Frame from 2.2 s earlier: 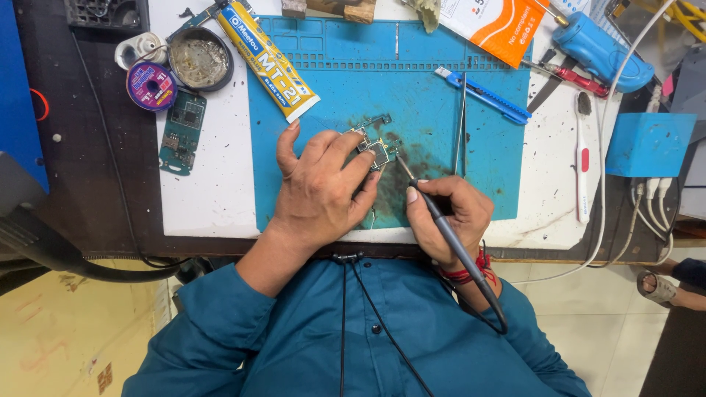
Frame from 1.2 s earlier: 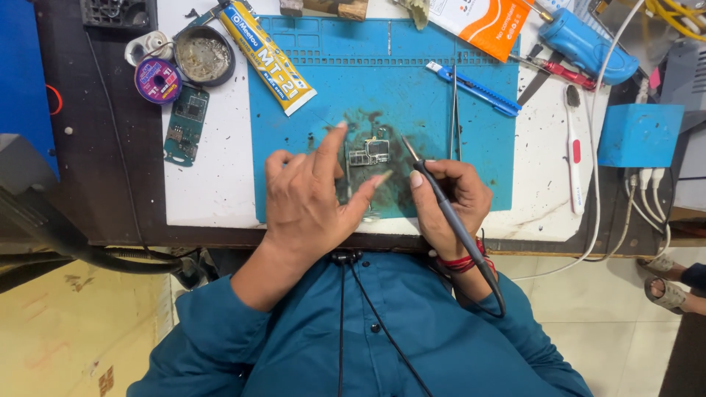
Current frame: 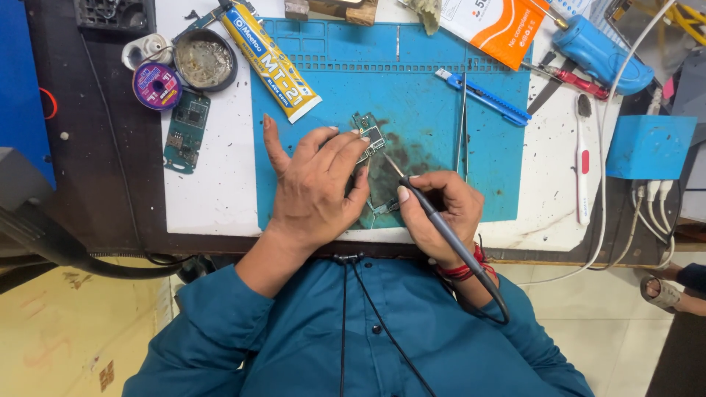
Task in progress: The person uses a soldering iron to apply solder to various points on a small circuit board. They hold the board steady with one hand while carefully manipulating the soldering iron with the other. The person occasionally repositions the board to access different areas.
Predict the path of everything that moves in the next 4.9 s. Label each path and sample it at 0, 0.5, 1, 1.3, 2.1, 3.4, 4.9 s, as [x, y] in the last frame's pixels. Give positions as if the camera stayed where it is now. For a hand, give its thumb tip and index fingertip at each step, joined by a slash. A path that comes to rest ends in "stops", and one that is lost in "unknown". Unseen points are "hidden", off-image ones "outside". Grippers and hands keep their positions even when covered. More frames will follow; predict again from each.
left hand: [365, 169]/[366, 141] [365, 169]/[364, 142] [365, 169]/[365, 145] [366, 169]/[365, 150] [366, 169]/[365, 159] stops

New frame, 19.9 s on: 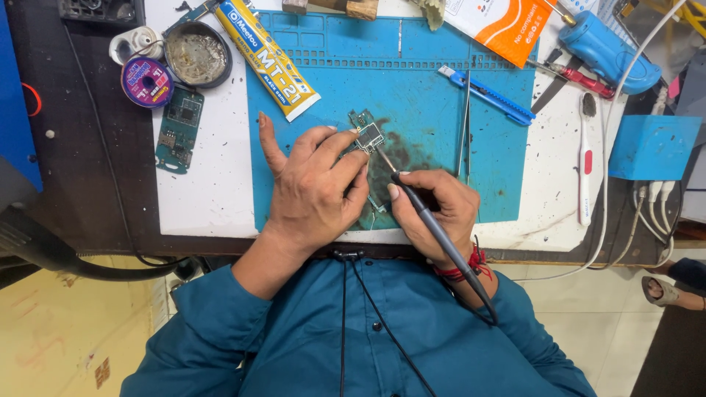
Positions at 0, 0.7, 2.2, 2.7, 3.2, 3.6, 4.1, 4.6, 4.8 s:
left hand: [365, 169]/[363, 158] [366, 168]/[363, 159] [366, 168]/[363, 159] [365, 168]/[363, 159] [365, 168]/[363, 159] [367, 171]/[362, 140] [368, 174]/[364, 135] [369, 174]/[370, 149] [368, 174]/[370, 149]

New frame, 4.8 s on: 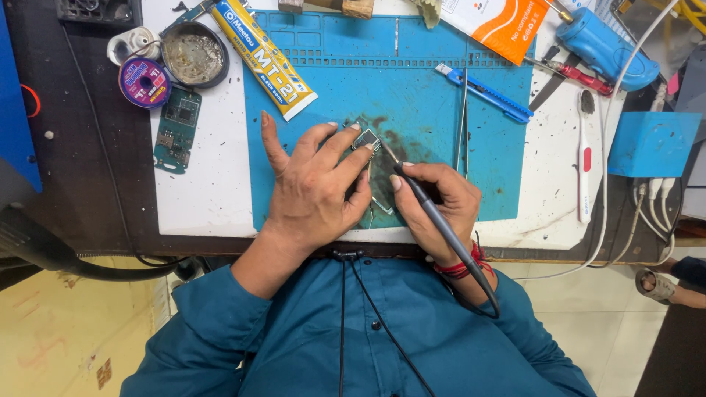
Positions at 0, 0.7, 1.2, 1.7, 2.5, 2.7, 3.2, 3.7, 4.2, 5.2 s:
grey soldering iron: [436, 216] [436, 216] [435, 217] [455, 218] [467, 214] [467, 216] [430, 223] [420, 223] [414, 226] [412, 229]
cut-out green circuit board with long thin arm: [367, 140] [367, 141] [367, 141] [364, 150] [386, 174] [382, 145] stops
left hand: [367, 174]/[368, 149] [367, 174]/[368, 149] [368, 174]/[369, 150] [355, 197]/[371, 129] [376, 213]/[377, 145] [385, 192]/[373, 127] [365, 203]/[343, 164] [368, 204]/[350, 165] stops
right hand: [397, 179]/[406, 168] [397, 180]/[406, 169] [396, 179]/[405, 168] [419, 177]/[432, 166] [438, 176]/[452, 165] [439, 177]/[454, 166] [394, 190]/[402, 180] [379, 189]/[390, 184] [376, 190]/[386, 184] [373, 195]/[384, 187]

